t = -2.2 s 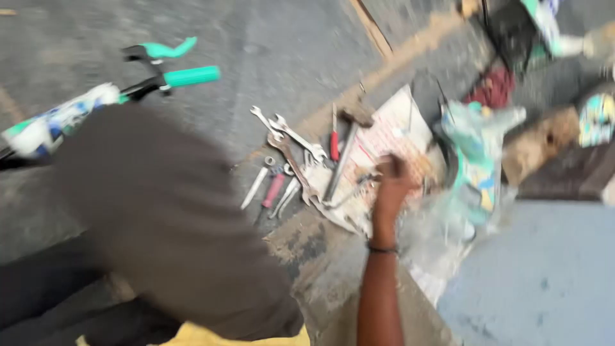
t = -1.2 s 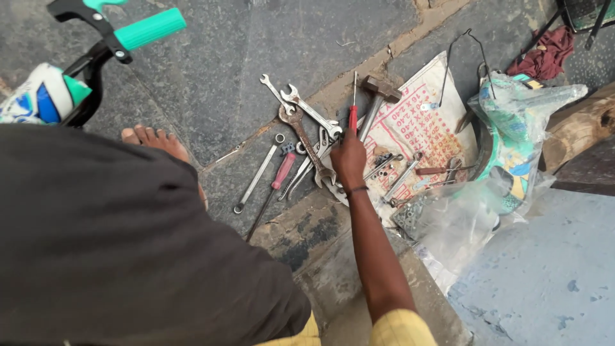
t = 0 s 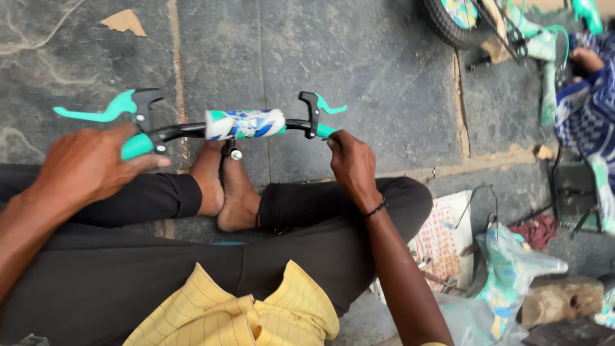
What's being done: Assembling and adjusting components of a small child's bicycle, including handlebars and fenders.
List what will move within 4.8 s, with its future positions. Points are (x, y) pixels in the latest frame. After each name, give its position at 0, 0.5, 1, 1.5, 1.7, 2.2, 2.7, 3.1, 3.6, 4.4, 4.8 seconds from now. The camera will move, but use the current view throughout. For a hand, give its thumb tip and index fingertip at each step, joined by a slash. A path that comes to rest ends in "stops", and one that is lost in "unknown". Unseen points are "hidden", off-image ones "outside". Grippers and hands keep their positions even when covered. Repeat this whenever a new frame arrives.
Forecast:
black handlebar with teal grips and brake levers: (242, 128) (248, 129) (246, 129) (247, 129) (249, 128) (250, 130) (254, 131) (253, 131) (256, 131) (252, 129) (257, 128)
left hand: (164, 166)/(128, 145) (175, 163)/(143, 138) (177, 160)/(143, 148) (175, 159)/(143, 144) (176, 158)/(145, 138) (177, 157)/(143, 141) (177, 155)/(143, 135) (181, 155)/(145, 137) (180, 155)/(145, 137) (179, 150)/(141, 134) (181, 147)/(145, 135)
right hand: (332, 142)/(334, 139) (323, 139)/(325, 138) (322, 138)/(324, 139) (299, 165)/(299, 143) (307, 109)/(315, 100) (317, 178)/(325, 173) (326, 114)/(333, 106) (328, 158)/(339, 162) (314, 139)/(324, 136) (324, 168)/(330, 165) (338, 168)/(331, 140)

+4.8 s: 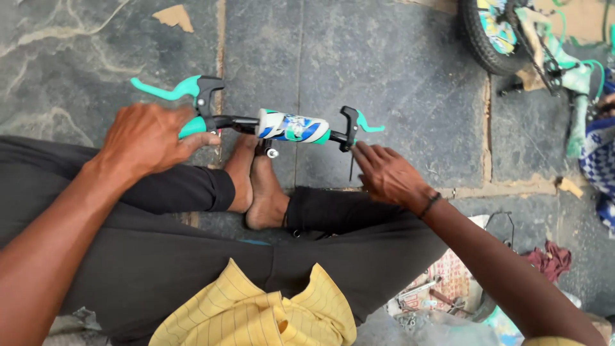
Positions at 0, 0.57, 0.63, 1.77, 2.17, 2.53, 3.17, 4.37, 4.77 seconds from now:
left hand: (216, 142)/(181, 127) (217, 145)/(185, 122) (217, 146)/(186, 122) (223, 140)/(192, 124) (222, 143)/(191, 127) (223, 143)/(192, 127) (221, 140)/(187, 126) (222, 145)/(191, 131) (226, 146)/(193, 133)
right hand: (362, 175)/(357, 146) (340, 144)/(354, 131) (343, 142)/(357, 124) (366, 140)/(367, 138) (358, 148)/(356, 145) (365, 145)/(352, 143) (366, 136)/(363, 141) (366, 150)/(358, 145) (368, 148)/(356, 143)

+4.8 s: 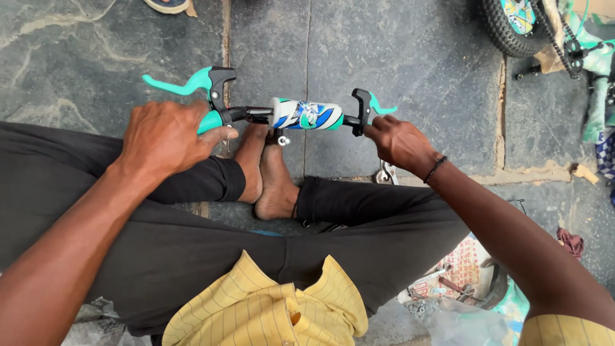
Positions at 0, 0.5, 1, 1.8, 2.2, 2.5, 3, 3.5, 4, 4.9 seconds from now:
black handlebar with teal grips and brake levers: (303, 117) (298, 120) (300, 111) (307, 112) (311, 115) (307, 112) (310, 106) (370, 112) (418, 116) (402, 151)
left hand: (233, 136)/(198, 121) (234, 138)/(195, 124) (229, 131)/(193, 114) (234, 132)/(195, 113) (233, 135)/(194, 121) (230, 131)/(191, 118) (222, 119)/(189, 97) unknown
right hand: (379, 136)/(367, 131) (357, 136)/(354, 140) (371, 132)/(367, 129) (367, 133)/(371, 130) (363, 130)/(361, 140) (317, 120)/(323, 106) (520, 235)/(512, 236) (432, 260)/(434, 261) (401, 197)/(413, 190) (392, 210)/(401, 230)

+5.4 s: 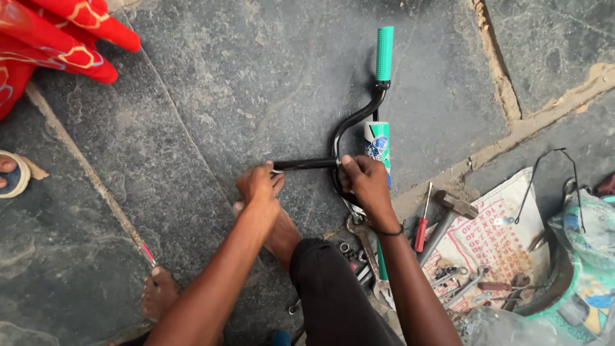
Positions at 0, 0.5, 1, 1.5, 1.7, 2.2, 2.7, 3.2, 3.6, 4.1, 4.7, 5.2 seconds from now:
black handlebar with teal grips and brake levers: (357, 156) (358, 151) (356, 155) (359, 152) (359, 151) (361, 154) (360, 153) (360, 153) (352, 149) (316, 160) (214, 215) (167, 245)
long silver stem bolt: (338, 162) (355, 146) (361, 147) (366, 148) (368, 146) (368, 149) (444, 126) (470, 124) hidden hidden hidden hidden
small metal wedge nut: (272, 168) (275, 159) (276, 161) (278, 161) (276, 161) (277, 163) (256, 156) (408, 183) (405, 191) stops
left hand: (267, 162)/(270, 167) (263, 156)/(271, 154) (264, 158)/(270, 157) (264, 158)/(270, 157) (263, 157)/(269, 157) (262, 158)/(269, 158) (248, 151)/(245, 150) (408, 198)/(402, 183) (318, 167)/(304, 147) (323, 164)/(317, 179) (163, 177)/(196, 186) (192, 217)/(217, 228)
right hand: (344, 158)/(345, 172) (358, 162)/(357, 147) (358, 151)/(356, 149) (356, 151)/(357, 150) (358, 157)/(358, 150) (357, 156)/(356, 144) (421, 152)/(415, 155) (418, 168)/(409, 169) (368, 206)/(384, 201) (340, 227)/(348, 206) (377, 255)/(388, 248) outside/(491, 345)

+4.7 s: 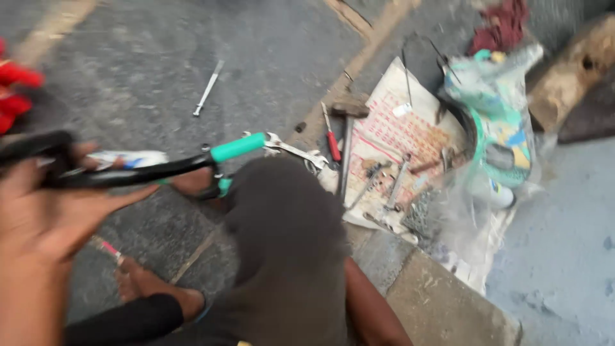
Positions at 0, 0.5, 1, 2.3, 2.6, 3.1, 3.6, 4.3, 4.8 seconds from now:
black handlebar with teal grips and brake levers: (101, 171) (18, 178) (66, 180) (78, 180) (74, 184) (88, 187) (83, 197) (64, 225) (68, 229)
large rusty open-ended spanner: hidden hidden (239, 231) (271, 207) (257, 204) (228, 198) (192, 190) (314, 251) (290, 172)
left hand: (37, 145)/(72, 148) (47, 141)/(72, 145) (126, 149)/(140, 150) (132, 140)/(150, 148) (131, 144)/(150, 152) (126, 136)/(144, 145) (121, 132)/(138, 133) (108, 152)/(140, 154) (103, 135)/(131, 137)
right hand: (320, 209)/(328, 200) (386, 211)/(385, 202) (288, 242)/(302, 234) (275, 236)/(278, 232) (276, 224)/(279, 218) (266, 216)/(273, 210) (251, 215)/(255, 215) (263, 275)/(260, 258) (297, 220)/(293, 219)

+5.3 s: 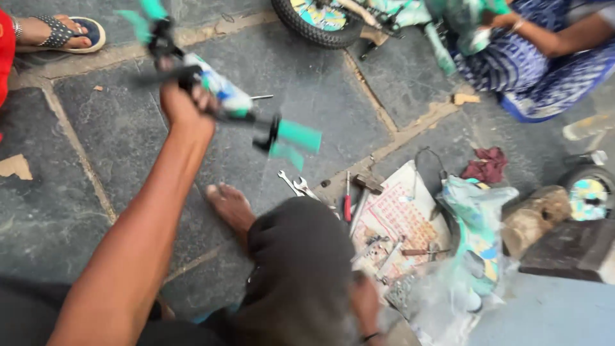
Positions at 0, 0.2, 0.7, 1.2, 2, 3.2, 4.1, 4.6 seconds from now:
black handlebar with teal grips and brake levers: (211, 91) (228, 139) (267, 160) (267, 160) (267, 160) (271, 156) (268, 160) (269, 152)
long silver stem bolt: (258, 97) (258, 97) (258, 97) (258, 97) (280, 137) (268, 147) stops
small metal wedge nut: (325, 183) (325, 183) (275, 177) (212, 169) (180, 158) (204, 154) (203, 159) (203, 152)
large rusty open-ended spanner: (327, 170) (313, 161) (275, 139) (275, 139) (275, 139) hidden hidden hidden
left hand: (164, 64)/(188, 85) (186, 124)/(206, 149) (218, 171)/(237, 171) (205, 150)/(216, 157) (175, 164)/(175, 163) (195, 151)/(200, 153) (195, 157)/(197, 162) (193, 150)/(196, 154)
right hand: (361, 279)/(361, 276) (318, 288)/(323, 286) (313, 196)/(319, 193) (234, 115)/(231, 106) (313, 154)/(311, 152) (284, 161)/(278, 164) (273, 162)/(271, 162) (271, 164)/(270, 162)

